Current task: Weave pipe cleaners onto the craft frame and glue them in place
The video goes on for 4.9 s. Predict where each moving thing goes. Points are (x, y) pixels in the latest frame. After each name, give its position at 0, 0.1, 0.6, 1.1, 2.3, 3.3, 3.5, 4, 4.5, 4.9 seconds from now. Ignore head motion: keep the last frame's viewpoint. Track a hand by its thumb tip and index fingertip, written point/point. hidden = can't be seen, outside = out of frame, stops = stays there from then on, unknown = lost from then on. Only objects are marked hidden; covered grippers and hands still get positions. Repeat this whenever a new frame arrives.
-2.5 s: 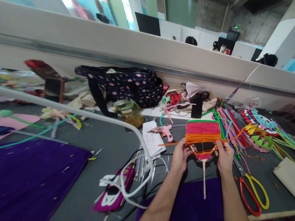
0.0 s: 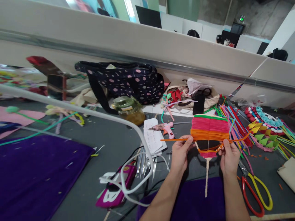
woven pipe cleaner fan frame: (209, 135) (211, 135) (209, 135) (209, 135) (207, 135) (207, 134) (206, 134) (200, 137) stops
orange pipe cleaner: (208, 140) (209, 140) (208, 140) (209, 139) (207, 140) (205, 137) (205, 138) (200, 141) stops
left hand: (193, 138)/(192, 138) (194, 138)/(192, 137) (192, 137)/(190, 138) (191, 137)/(189, 137) (191, 136)/(190, 136) (197, 145)/(194, 137) (196, 142)/(194, 135) (191, 136)/(190, 136) (194, 137)/(192, 137) (193, 138)/(191, 136)
right hand: (226, 140)/(224, 145) (227, 139)/(225, 145) (226, 141)/(224, 144) (226, 140)/(223, 144) (224, 140)/(221, 145) (218, 140)/(217, 142) (219, 140)/(218, 143) (220, 141)/(216, 142) (220, 140)/(219, 143) (221, 140)/(221, 142)

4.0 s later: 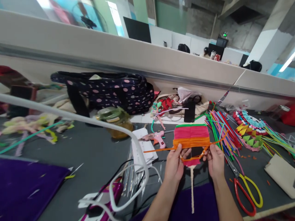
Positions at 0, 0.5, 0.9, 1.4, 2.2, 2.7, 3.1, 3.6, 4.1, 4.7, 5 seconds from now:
woven pipe cleaner fan frame: (192, 143) (194, 144) (193, 143) (193, 142) (189, 141) (186, 140) (191, 141) (196, 142) (199, 143) stops
orange pipe cleaner: (192, 147) (194, 147) (192, 148) (193, 147) (191, 145) (189, 142) (195, 144) (197, 146) stops
right hand: (211, 145)/(207, 147) (211, 145)/(210, 147) (212, 144)/(212, 146) (210, 145)/(210, 146) (208, 147)/(209, 142) (210, 147)/(210, 147) (211, 145)/(212, 145) (213, 145)/(213, 143) (214, 145)/(215, 143) stops

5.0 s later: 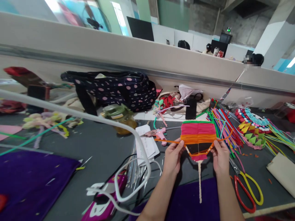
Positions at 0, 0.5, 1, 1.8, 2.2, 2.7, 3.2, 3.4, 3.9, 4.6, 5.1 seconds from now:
left hand: (185, 141)/(183, 137) (185, 142)/(183, 138) (182, 141)/(181, 139) (180, 140)/(181, 139) (180, 140)/(179, 139) (179, 140)/(179, 140) (180, 140)/(179, 140) (179, 140)/(179, 139) (177, 140)/(177, 140) (178, 139)/(179, 140) (176, 140)/(176, 140)

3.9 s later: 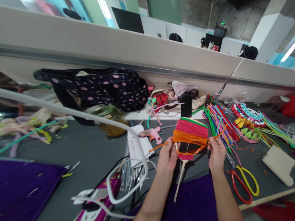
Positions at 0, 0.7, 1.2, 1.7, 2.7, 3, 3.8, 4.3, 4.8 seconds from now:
woven pipe cleaner fan frame: (190, 138) (192, 137) (189, 138) (184, 137) (192, 136) (193, 136) (196, 136) stops
orange pipe cleaner: (190, 141) (191, 141) (189, 142) (185, 140) (192, 139) (193, 140) (196, 139) stops
left hand: (172, 139)/(172, 138) (173, 138)/(173, 139) (171, 139)/(171, 139) (167, 141)/(166, 136) (176, 140)/(175, 138) stops
right hand: (211, 138)/(211, 140) (213, 138)/(213, 140) (211, 139)/(211, 139) (206, 140)/(207, 140) (212, 139)/(214, 139) (214, 139)/(215, 138) stops

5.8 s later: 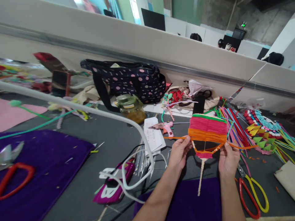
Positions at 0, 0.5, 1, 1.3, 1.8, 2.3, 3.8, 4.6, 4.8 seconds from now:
right hand: (226, 143)/(229, 144) (225, 143)/(228, 144) (226, 143)/(228, 143) (225, 143)/(228, 144) (225, 143)/(228, 144) (225, 143)/(227, 144) (224, 143)/(225, 143) (222, 142)/(224, 144) (222, 142)/(223, 143)

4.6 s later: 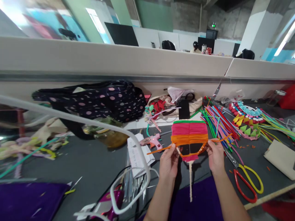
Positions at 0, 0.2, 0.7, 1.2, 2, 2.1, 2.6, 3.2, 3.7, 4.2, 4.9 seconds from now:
woven pipe cleaner fan frame: (189, 139) (189, 140) (189, 139) (192, 141) (189, 143) (189, 142) (190, 141) (193, 139) (195, 138) stops
orange pipe cleaner: (189, 143) (189, 143) (189, 143) (192, 145) (189, 147) (189, 146) (190, 145) (193, 143) (195, 142) stops
left hand: (176, 145)/(174, 145) (176, 145)/(174, 145) (175, 145)/(174, 145) (172, 145)/(174, 145) (169, 143)/(173, 143) (169, 143)/(173, 143) (168, 144)/(172, 144) (173, 143)/(174, 141) (177, 144)/(177, 144) (176, 144)/(176, 146) (180, 145)/(177, 144)

